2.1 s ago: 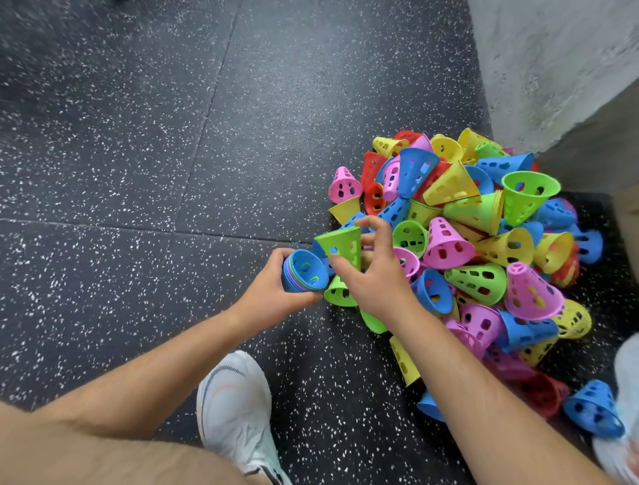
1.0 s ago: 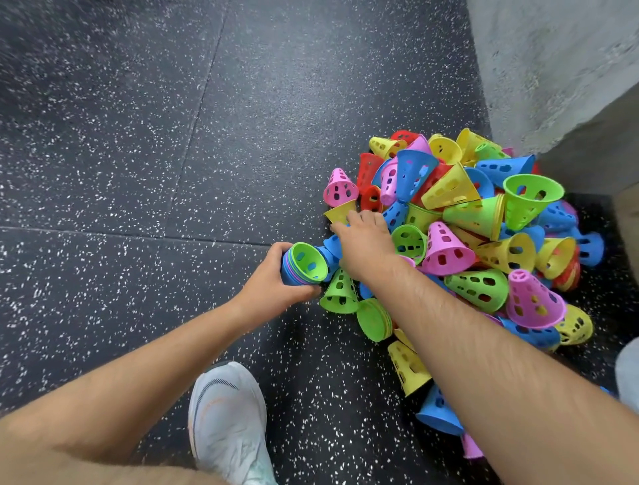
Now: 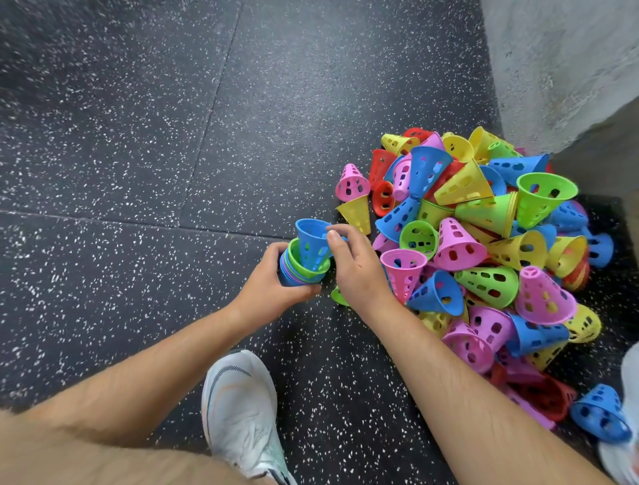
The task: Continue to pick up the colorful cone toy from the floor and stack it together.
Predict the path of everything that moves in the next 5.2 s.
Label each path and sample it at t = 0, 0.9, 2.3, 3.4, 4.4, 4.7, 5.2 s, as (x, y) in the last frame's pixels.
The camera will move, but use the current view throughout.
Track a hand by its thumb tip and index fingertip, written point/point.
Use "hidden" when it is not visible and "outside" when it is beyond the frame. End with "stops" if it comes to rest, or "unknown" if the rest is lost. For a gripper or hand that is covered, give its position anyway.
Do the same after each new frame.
stack of colorful cones: (300, 267) (284, 258) (304, 219) (311, 242) (319, 299) (317, 303) (325, 303)
blue cone: (313, 243) (290, 253) hidden hidden hidden hidden hidden
pink cone: (351, 184) (351, 184) (336, 164) (320, 235) hidden hidden hidden
yellow cone: (355, 213) hidden hidden (343, 193) (323, 295) (322, 299) hidden
green cone: (339, 296) (339, 296) (339, 296) (339, 296) (354, 277) (355, 272) (331, 298)
left hand: (317, 290)/(300, 254) (302, 281)/(283, 249) (323, 240)/(303, 209) (328, 264)/(312, 232) (328, 328)/(314, 285) (324, 331)/(313, 287) (338, 333)/(323, 288)
right hand: (332, 235)/(325, 235) (331, 212)/(330, 212) (351, 171)/(346, 148) (353, 195)/(351, 194) (370, 299)/(370, 268) (340, 292)/(374, 266) (337, 321)/(351, 292)

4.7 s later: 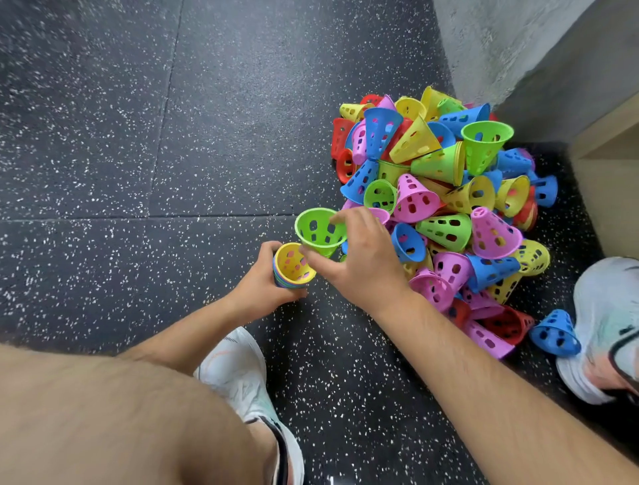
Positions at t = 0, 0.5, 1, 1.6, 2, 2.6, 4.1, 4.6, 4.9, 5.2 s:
stack of colorful cones: (292, 269) (297, 267) (327, 252) (327, 265) (327, 280) (351, 269) (318, 271) (313, 258) (328, 265) (343, 269)
green cone: (321, 232) (303, 261) (333, 246) (322, 254) hidden hidden hidden hidden hidden hidden
pink cone: (375, 216) (375, 216) (367, 213) (347, 253) (336, 274) (359, 262) hidden hidden hidden hidden
blue cone: (407, 243) (407, 243) (407, 243) (407, 243) (407, 243) (399, 243) (324, 263) (318, 250) (335, 258) hidden
nested green and red cones: (358, 270) (358, 270) (358, 270) (358, 270) (358, 270) hidden (356, 265) (384, 234) (388, 234) (365, 258)
left hand: (301, 293)/(286, 255) (312, 292)/(294, 253) (346, 276)/(326, 241) (353, 294)/(329, 252) (343, 311)/(325, 268) (365, 299)/(348, 257) (332, 296)/(317, 261) (327, 285)/(312, 248) (343, 294)/(328, 254) (365, 299)/(348, 258)
right hand: (305, 247)/(335, 221) (308, 278)/(320, 252) (374, 236)/(372, 233) (357, 272)/(352, 258) (383, 286)/(378, 278) (405, 258)/(413, 242) (353, 273)/(357, 263) (366, 247)/(401, 228) (379, 241)/(406, 219) (359, 271)/(386, 241)

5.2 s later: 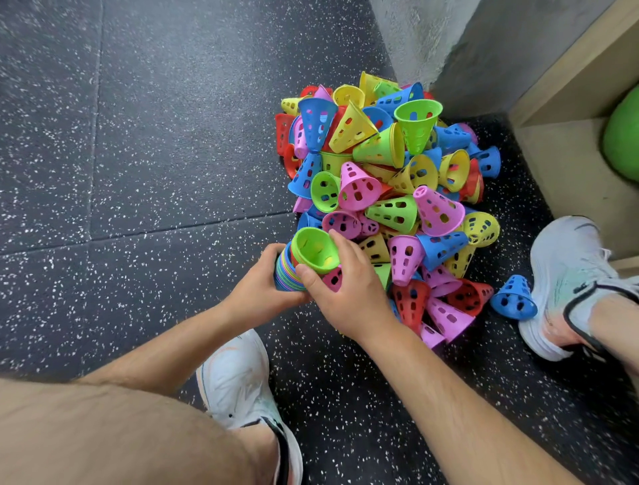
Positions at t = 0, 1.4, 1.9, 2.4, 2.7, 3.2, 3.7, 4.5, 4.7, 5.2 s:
stack of colorful cones: (293, 267) (294, 278) (294, 273) (289, 268) (300, 268) (312, 273) (312, 279) (310, 284) (307, 284) (356, 288)
nested green and red cones: (313, 252) (293, 272) hidden hidden hidden hidden hidden hidden hidden hidden
pink cone: (332, 279) (315, 265) (299, 267) (294, 260) (305, 261) hidden hidden hidden hidden hidden
yellow cone: (326, 270) (326, 270) (323, 260) (320, 253) (347, 232) (320, 271) (324, 280) hidden hidden hidden
yellow cone: (347, 306) (347, 306) (347, 306) (347, 306) (347, 306) (347, 306) (357, 304) (327, 281) (319, 281) (368, 284)
blue cone: (383, 334) (383, 334) (383, 334) (383, 334) (383, 334) (383, 334) (383, 334) (383, 334) (383, 334) (393, 325)
left hand: (316, 294)/(298, 255) (312, 306)/(298, 262) (311, 297)/(299, 252) (307, 291)/(294, 247) (317, 295)/(306, 249) (326, 300)/(319, 254) (325, 306)/(322, 260) (324, 312)/(322, 262) (324, 311)/(317, 261) (367, 318)/(360, 267)
right hand: (302, 267)/(332, 232) (302, 275)/(320, 250) (345, 271)/(328, 250) (348, 281)/(337, 266) (369, 248)/(367, 241) (360, 281)/(365, 270) (360, 304)/(377, 298) (341, 296)/(337, 282) (332, 297)/(329, 278) (399, 324)/(404, 317)

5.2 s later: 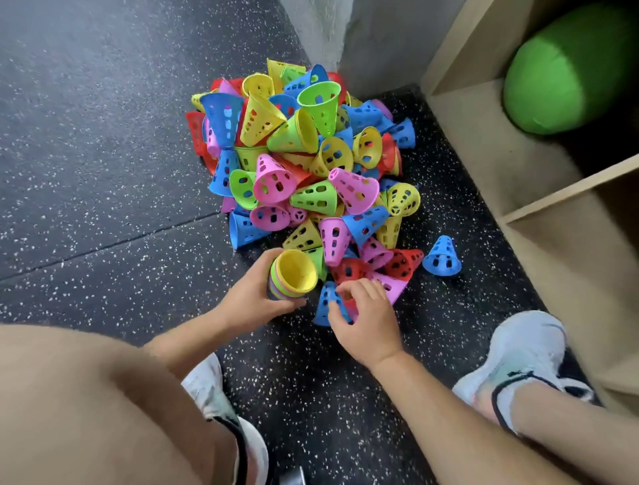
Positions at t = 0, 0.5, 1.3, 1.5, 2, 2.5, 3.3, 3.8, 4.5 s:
stack of colorful cones: (290, 277) (292, 289) (299, 273) (311, 267) (329, 276) (327, 317) (347, 302) (333, 311) (353, 297)
yellow cone: (296, 272) (299, 285) hidden hidden hidden hidden hidden hidden hidden
blue cone: (329, 305) (336, 306) (307, 265) (321, 259) (344, 267) (335, 310) hidden hidden hidden
pink cone: (367, 311) (367, 311) (367, 311) (367, 311) (367, 311) (377, 310) (349, 295) (335, 304) hidden
red cone: (349, 272) (349, 272) (349, 272) (349, 272) (349, 272) (349, 272) (349, 272) (351, 278) (359, 288)
left hand: (304, 303)/(291, 256) (305, 315)/(295, 263) (315, 302)/(304, 250) (330, 299)/(314, 241) (349, 304)/(330, 252) (347, 330)/(322, 301) (365, 318)/(340, 289) (353, 327)/(324, 298) (375, 314)/(346, 279)
right hand: (334, 303)/(339, 295) (349, 290)/(345, 286) (334, 267)/(338, 262) (350, 257)/(335, 243) (383, 284)/(383, 282) (372, 295)/(362, 290) (365, 258)/(359, 263) (371, 283)/(365, 280) (390, 295)/(371, 279)

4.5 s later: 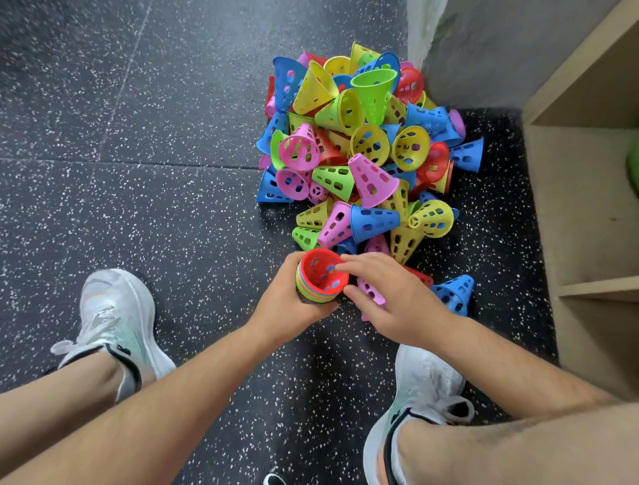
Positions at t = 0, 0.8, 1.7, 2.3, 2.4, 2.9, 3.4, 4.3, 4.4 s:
stack of colorful cones: (319, 279) (337, 289) (362, 292) (373, 292) (379, 291) (397, 287) (416, 289) (363, 293) (357, 292)
red cone: (324, 271) (342, 283) hidden hidden hidden hidden hidden hidden hidden
pink cone: (371, 293) (394, 263) (368, 287) (379, 286) (384, 284) hidden hidden hidden hidden
red cone: (422, 277) (422, 277) (403, 282) (425, 254) (414, 253) (403, 280) (423, 283) hidden hidden
blue cone: (454, 294) (454, 294) (454, 294) (454, 294) (454, 294) (454, 294) (453, 284) (369, 286) (362, 285)
pink cone: (377, 246) (377, 246) (377, 246) (377, 246) (377, 246) (377, 246) (377, 246) (377, 246) (384, 262)
left hand: (334, 306)/(320, 260) (350, 316)/(338, 270) (374, 322)/(363, 275) (383, 321)/(374, 275) (390, 320)/(379, 272) (408, 318)/(397, 274) (428, 321)/(418, 274) (375, 324)/(365, 276) (368, 323)/(358, 277)
right hand: (347, 289)/(338, 267) (413, 249)/(408, 232) (414, 295)/(403, 283) (453, 259)/(448, 252) (442, 262)/(438, 254) (447, 296)/(441, 280) (455, 300)/(455, 280) (400, 278)/(396, 272) (397, 287)/(391, 279)

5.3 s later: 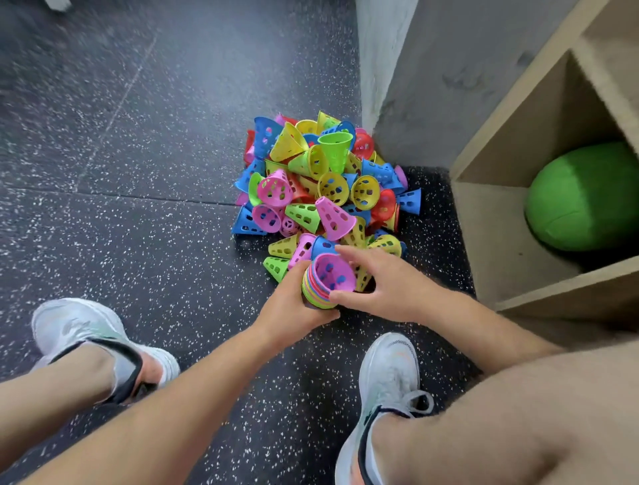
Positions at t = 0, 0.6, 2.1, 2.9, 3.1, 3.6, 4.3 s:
stack of colorful cones: (324, 284) (306, 226) (317, 166) (316, 156) (293, 151) (260, 150) (245, 140)
pink cone: (333, 274) (310, 216) hidden hidden hidden hidden hidden
pink cone: (334, 218) (336, 218) (319, 159) hidden hidden hidden hidden
green cone: (335, 150) (335, 150) (334, 143) (321, 129) (296, 136) (262, 135) hidden
yellow cone: (288, 143) (288, 143) (288, 143) (288, 143) (288, 143) (284, 142) (248, 133)
left hand: (339, 315)/(328, 266) (322, 256)/(305, 222) (336, 183)/(318, 161) (337, 172)/(319, 152) (316, 167)/(296, 151) (285, 166)/(261, 155) (269, 157)/(246, 146)
right hand: (332, 297)/(334, 245) (354, 214)/(365, 227) (341, 151)/(337, 136) (337, 135)/(329, 125) (318, 112)/(310, 107) (288, 137)/(294, 140) (267, 105)/(261, 104)

